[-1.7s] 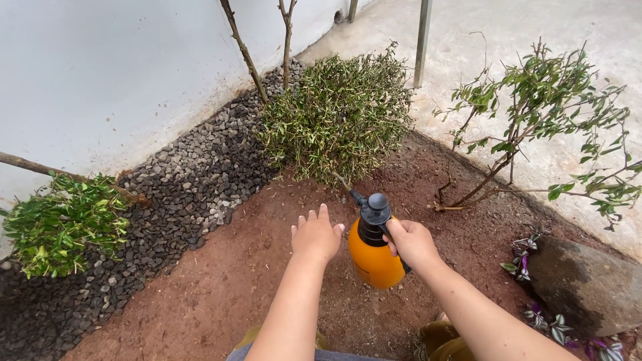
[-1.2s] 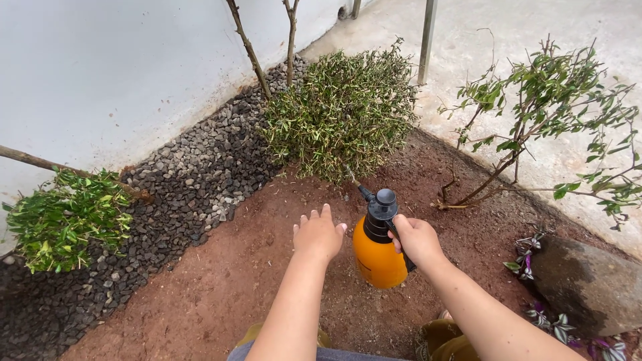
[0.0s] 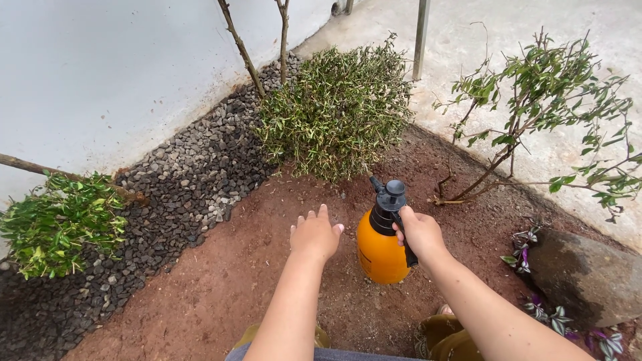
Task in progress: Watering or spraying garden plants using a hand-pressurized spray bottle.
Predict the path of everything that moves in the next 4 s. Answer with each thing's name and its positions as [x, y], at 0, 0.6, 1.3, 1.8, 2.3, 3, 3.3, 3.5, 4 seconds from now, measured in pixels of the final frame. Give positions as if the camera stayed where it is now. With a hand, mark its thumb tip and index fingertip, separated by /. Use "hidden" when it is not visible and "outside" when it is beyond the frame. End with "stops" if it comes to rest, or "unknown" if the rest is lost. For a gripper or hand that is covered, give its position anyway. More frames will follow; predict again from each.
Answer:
orange pump spray bottle with black top: [383, 238] [397, 238] [417, 245] [414, 252] stops
left hand: [340, 226]/[321, 204] [350, 226]/[332, 203] [370, 222]/[352, 198] stops
right hand: [404, 208]/[397, 229] [423, 209]/[413, 226] [456, 214]/[444, 217] [446, 220]/[432, 225] stops

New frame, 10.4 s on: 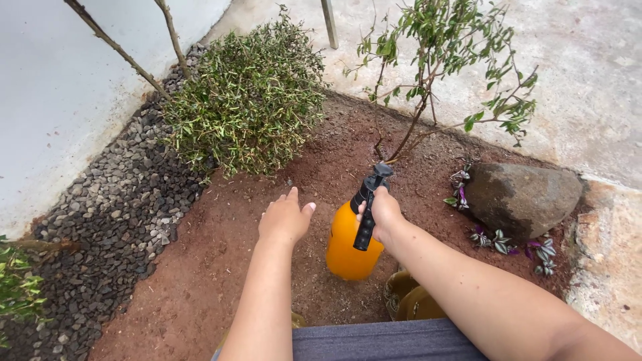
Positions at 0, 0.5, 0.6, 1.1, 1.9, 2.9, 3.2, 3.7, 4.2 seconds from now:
orange pump spray bottle with black top: [358, 230] [394, 210] [402, 206] [420, 190] [411, 201] [396, 216] [397, 215] [406, 218] [489, 255]
left hand: [312, 205]/[292, 187] [336, 201]/[317, 181] [336, 201]/[317, 182] [337, 203]/[318, 185] [337, 203]/[318, 185] [328, 205]/[311, 185] [327, 205]/[309, 186] [329, 201]/[311, 183] [378, 200]/[357, 178]
right hand: [377, 190]/[366, 199] [428, 173]/[413, 177] [436, 170]/[421, 173] [456, 157]/[439, 163] [452, 167]/[436, 167] [445, 187]/[428, 184] [449, 189]/[431, 185] [465, 196]/[445, 191] [535, 238]/[517, 240]

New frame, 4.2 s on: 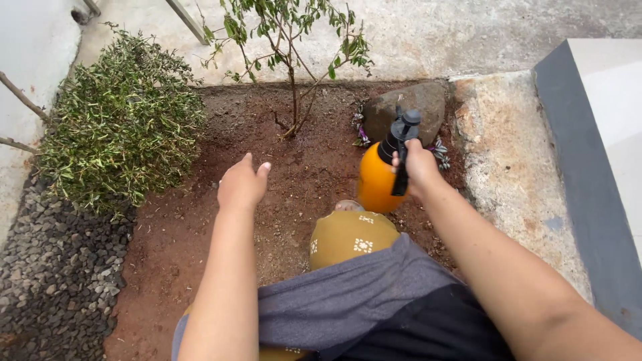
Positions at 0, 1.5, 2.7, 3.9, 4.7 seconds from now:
orange pump spray bottle with black top: [385, 170] [454, 254] [452, 270] [456, 290] [450, 265]
left hand: [269, 164]/[247, 154] [372, 170]/[354, 148] [373, 175]/[355, 154] stops
right hand: [410, 141]/[399, 149] [491, 237]/[477, 247] [482, 254]/[471, 263] [480, 277]/[470, 283] [473, 245]/[463, 252]

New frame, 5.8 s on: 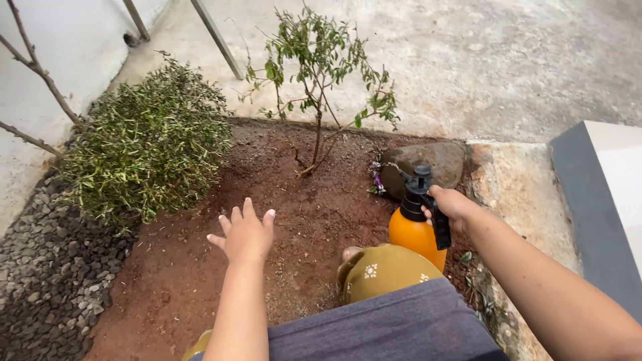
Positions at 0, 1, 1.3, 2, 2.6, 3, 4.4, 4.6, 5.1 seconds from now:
orange pump spray bottle with black top: [416, 223] [319, 213] [294, 223] [274, 242] [281, 240] [275, 240] stops
left hand: [270, 212]/[245, 198] [256, 192]/[232, 186] [243, 200]/[222, 193] [222, 234]/[210, 211] [230, 236]/[216, 219] [232, 236]/[216, 220] [233, 238]/[213, 225] stops
right hand: [428, 191]/[422, 200] [321, 176]/[317, 190] [289, 195]/[289, 209] [276, 244]/[275, 249] [285, 238]/[291, 239] [276, 229]/[286, 216] [277, 221]/[284, 215] [264, 211]/[274, 206] [274, 222]/[280, 215]

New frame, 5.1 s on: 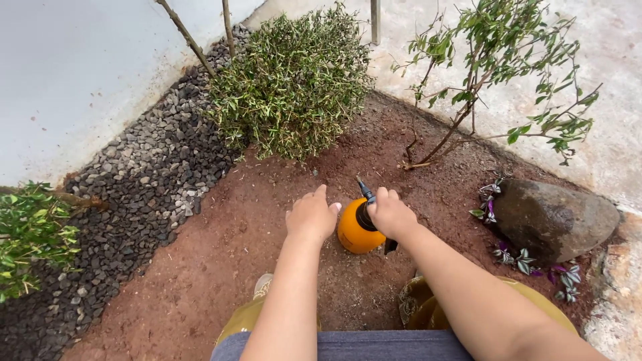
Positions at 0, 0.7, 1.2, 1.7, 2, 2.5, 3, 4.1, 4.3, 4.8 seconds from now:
orange pump spray bottle with black top: [361, 224] [363, 223] [363, 223] [366, 224] [355, 226] [327, 219] [309, 179] [332, 188] [338, 186] [345, 194]
left hand: [336, 206]/[319, 185] [333, 205]/[316, 186] [332, 205]/[314, 186] [330, 207]/[313, 187] [325, 212]/[310, 193] [307, 218]/[292, 198] [264, 231]/[245, 212] [281, 216]/[261, 197] [285, 215]/[265, 196] [296, 211]/[277, 191]
right hand: [374, 205]/[379, 199] [374, 205]/[381, 198] [374, 203]/[382, 196] [385, 213]/[395, 206] [368, 216]/[363, 225] [351, 192]/[345, 201] [333, 151]/[328, 162] [358, 159]/[354, 170] [367, 155]/[361, 166] [365, 161]/[362, 173]

